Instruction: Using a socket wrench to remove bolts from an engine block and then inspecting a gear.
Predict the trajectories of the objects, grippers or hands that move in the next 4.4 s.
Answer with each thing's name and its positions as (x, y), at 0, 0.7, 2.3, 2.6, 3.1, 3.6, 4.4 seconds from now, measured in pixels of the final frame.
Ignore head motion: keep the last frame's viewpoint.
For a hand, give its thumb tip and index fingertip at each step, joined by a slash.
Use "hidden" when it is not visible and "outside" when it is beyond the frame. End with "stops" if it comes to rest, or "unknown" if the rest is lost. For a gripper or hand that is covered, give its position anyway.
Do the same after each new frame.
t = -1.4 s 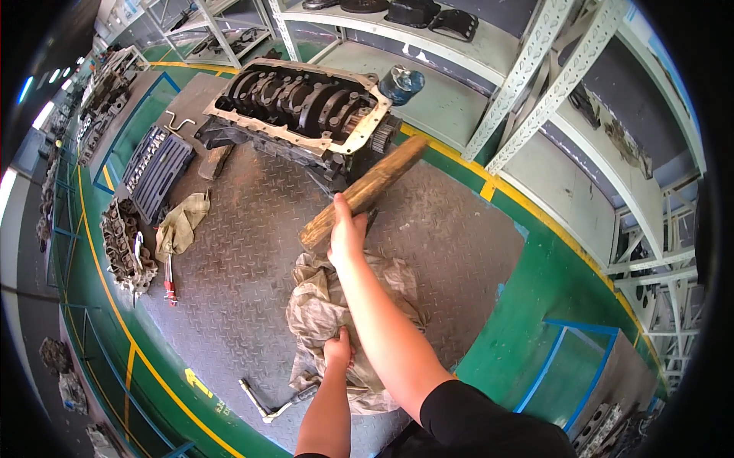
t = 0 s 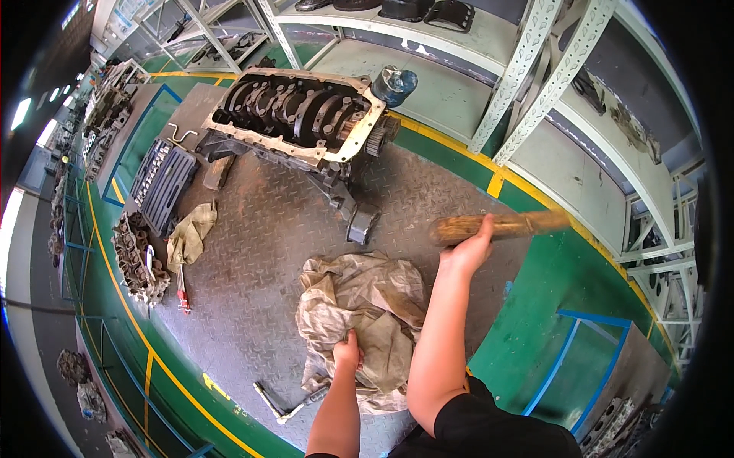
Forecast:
long wooden block: (500, 226) (367, 190) (447, 271) stops
left hand: (352, 330)/(359, 354) (354, 328)/(360, 352) (447, 452)/(438, 449) (439, 450)/(438, 448) (525, 399)/(520, 398) (517, 257)/(507, 261) (383, 90)/(379, 93)
right hand: (479, 214)/(466, 214) (366, 208)/(369, 205) (575, 351)/(573, 351) (601, 316)/(602, 318) (606, 267)/(604, 272) (595, 172)/(592, 175) (460, 65)/(460, 70)

